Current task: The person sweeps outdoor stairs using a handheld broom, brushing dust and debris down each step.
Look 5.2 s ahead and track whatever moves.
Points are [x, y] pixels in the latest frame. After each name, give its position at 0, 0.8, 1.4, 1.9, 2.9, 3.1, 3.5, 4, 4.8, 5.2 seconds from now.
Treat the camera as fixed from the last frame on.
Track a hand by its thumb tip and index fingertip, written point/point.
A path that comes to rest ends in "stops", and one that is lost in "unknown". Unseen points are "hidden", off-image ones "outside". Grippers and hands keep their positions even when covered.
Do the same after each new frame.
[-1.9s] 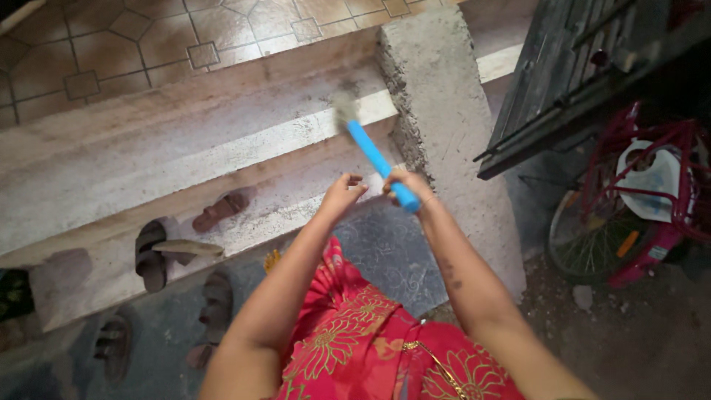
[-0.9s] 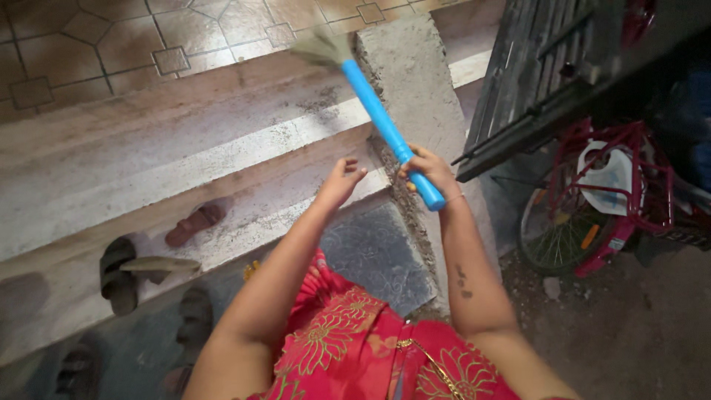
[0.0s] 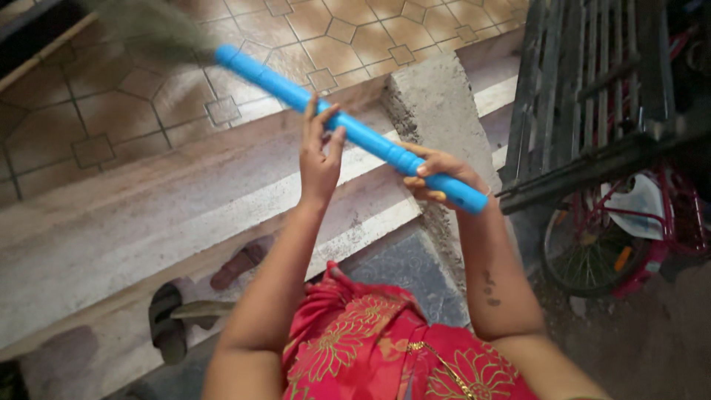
grass broom with blue handle: [287, 91] [288, 131] [444, 72] [452, 48] [350, 76] [290, 103] [181, 122] [274, 83] outside [210, 105]
left hand: [341, 132]/[336, 110] [343, 146]/[324, 135] [388, 123]/[386, 116] [432, 106]/[428, 103] [285, 145]/[283, 142] [277, 161]/[275, 158] [229, 158]/[223, 154] [203, 189]/[206, 184] [105, 221]/[90, 228] [243, 160]/[236, 155]
right hand: [424, 172]/[386, 150] [348, 187]/[337, 163] [446, 112]/[443, 113] [452, 93]/[448, 95] [355, 122]/[357, 111] [312, 175]/[313, 148] [276, 167]/[265, 155] [283, 129]/[285, 127] [118, 245]/[90, 224] [226, 179]/[227, 168]

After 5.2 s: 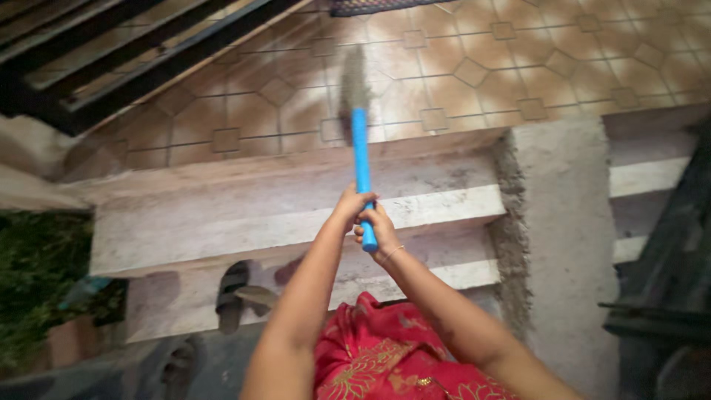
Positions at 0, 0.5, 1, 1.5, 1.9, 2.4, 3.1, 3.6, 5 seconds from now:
grass broom with blue handle: [361, 143] [376, 143] [441, 94] [657, 125] [576, 118] [621, 192] [640, 251] outside outside
black metal slatted gate: [672, 261] [672, 261] [672, 261] [672, 261] [672, 261] [672, 261] [672, 261] [672, 261] outside
left hand: [375, 196]/[368, 190] [398, 188]/[389, 188] [494, 150]/[481, 137] [524, 159]/[522, 157] [554, 174]/[549, 169] [583, 213]/[577, 209] [586, 289]/[577, 277] [685, 280]/[674, 252] outside
right hand: [360, 214]/[361, 203] [402, 204]/[395, 214] [487, 135]/[478, 139] [597, 144]/[595, 148] [555, 179]/[552, 180] [578, 226]/[580, 228] [638, 281]/[633, 284] outside outside

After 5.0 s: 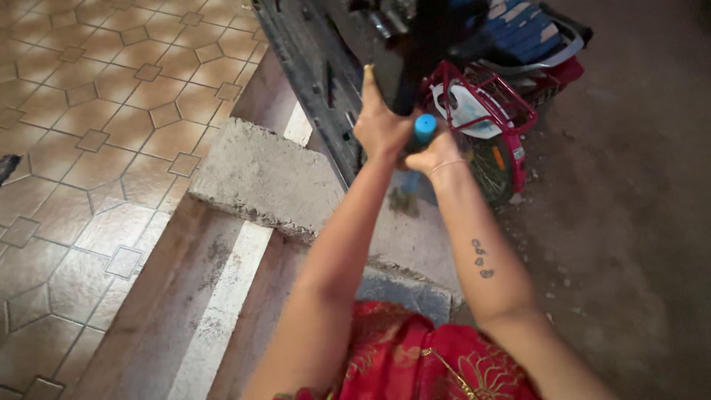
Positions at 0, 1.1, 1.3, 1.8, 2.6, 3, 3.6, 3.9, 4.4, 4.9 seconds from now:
grass broom with blue handle: [413, 161] [271, 147] [256, 134] [297, 107] [276, 68] [293, 71] [287, 94] [307, 112] [278, 54] [274, 64]
black metal slatted gate: [344, 67] [78, 175] [61, 163] stops
left hand: [415, 105]/[362, 64] [71, 263]/[23, 272] [168, 210]/[153, 199] [279, 164]/[278, 151] [284, 152]/[275, 142] [285, 147]/[279, 143] [294, 158]/[289, 156] [295, 159]/[290, 156] [296, 120]/[288, 113] [279, 127]/[281, 136]
right hand: [422, 106]/[400, 103] [258, 153]/[260, 155] [266, 168]/[262, 167] [312, 167]/[313, 167] [278, 118]/[280, 116] [293, 121]/[293, 120] [309, 153]/[309, 143] [331, 146]/[331, 149] [292, 94]/[295, 93] [272, 117]/[275, 113]

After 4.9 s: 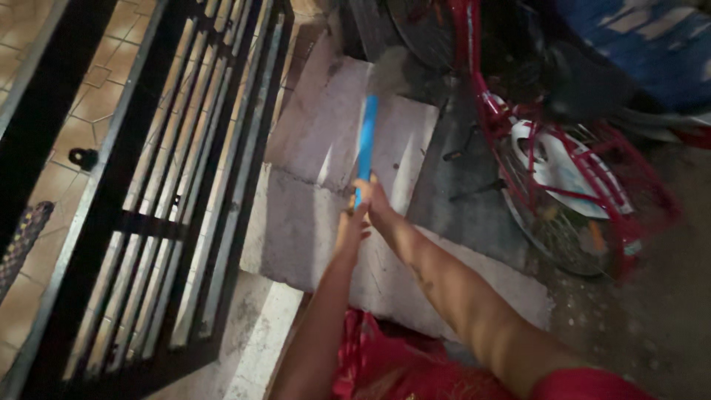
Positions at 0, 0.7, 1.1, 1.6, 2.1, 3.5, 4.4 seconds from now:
grass broom with blue handle: [368, 124] [423, 169] [389, 281] [393, 371] [395, 390] outside outside
black metal slatted gate: [144, 200] [144, 200] [144, 200] [144, 200] [144, 200] [144, 200] [220, 116]
left hand: [368, 204]/[364, 206] [388, 242]/[376, 231] [397, 296]/[372, 282] outside/[395, 386] outside outside [134, 387]/[73, 389]
right hand: [356, 183]/[359, 177] [403, 203]/[404, 205] [440, 283]/[443, 287] outside outside outside outside

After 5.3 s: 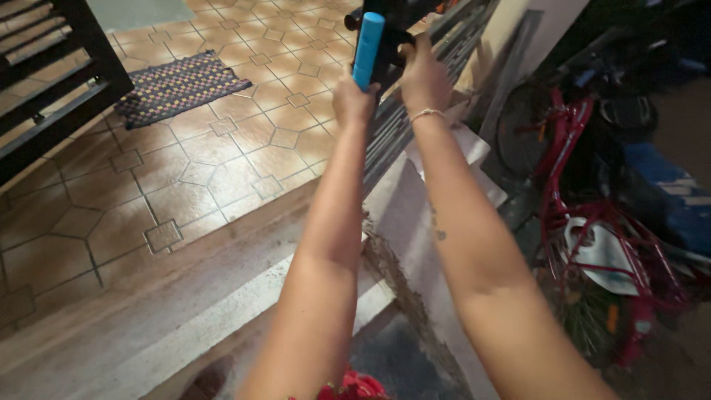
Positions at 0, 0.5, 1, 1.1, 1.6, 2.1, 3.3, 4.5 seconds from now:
grass broom with blue handle: [358, 128] [445, 184] [500, 249] [488, 259] [419, 227] [309, 208] [395, 140] [245, 176]
black metal slatted gate: [417, 61] [513, 93] [560, 150] [552, 146] [519, 182] stops
left hand: [377, 87]/[354, 66] [509, 126]/[490, 95] [533, 202]/[530, 186] [513, 211]/[515, 199] [467, 249]/[474, 228] [356, 269]/[361, 254] [270, 196]/[270, 191] [153, 279]/[148, 277]
right hand: [405, 45]/[414, 43] [576, 88]/[579, 85] [619, 172]/[621, 167] [582, 194]/[569, 190] [442, 223]/[410, 215] [343, 219]/[323, 216] [374, 168]/[373, 170] [295, 192]/[294, 193]

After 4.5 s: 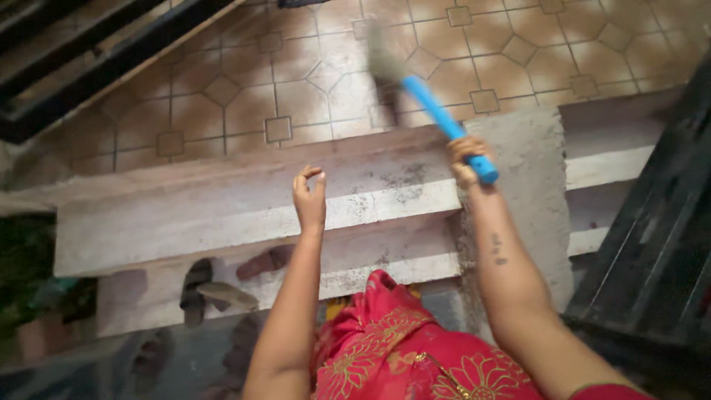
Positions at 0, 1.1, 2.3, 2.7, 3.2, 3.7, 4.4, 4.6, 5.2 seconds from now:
grass broom with blue handle: [428, 102] [47, 257] [405, 134] [315, 134] [463, 126] [487, 150] [155, 206] [124, 233] [216, 166]
left hand: [321, 175]/[316, 170] [123, 222]/[125, 226] [379, 184]/[384, 178] [369, 152]/[362, 154] [474, 175]/[469, 176] [463, 182]/[469, 180] [205, 215]/[202, 216] [187, 225]/[184, 231] [292, 194]/[267, 193]
right hand: [472, 140]/[469, 140] [162, 238]/[164, 228] [372, 166]/[384, 161] [359, 150]/[339, 160] [468, 165]/[462, 179] [461, 167]/[458, 174] [190, 219]/[188, 225] [172, 228]/[166, 227] [277, 196]/[272, 194]

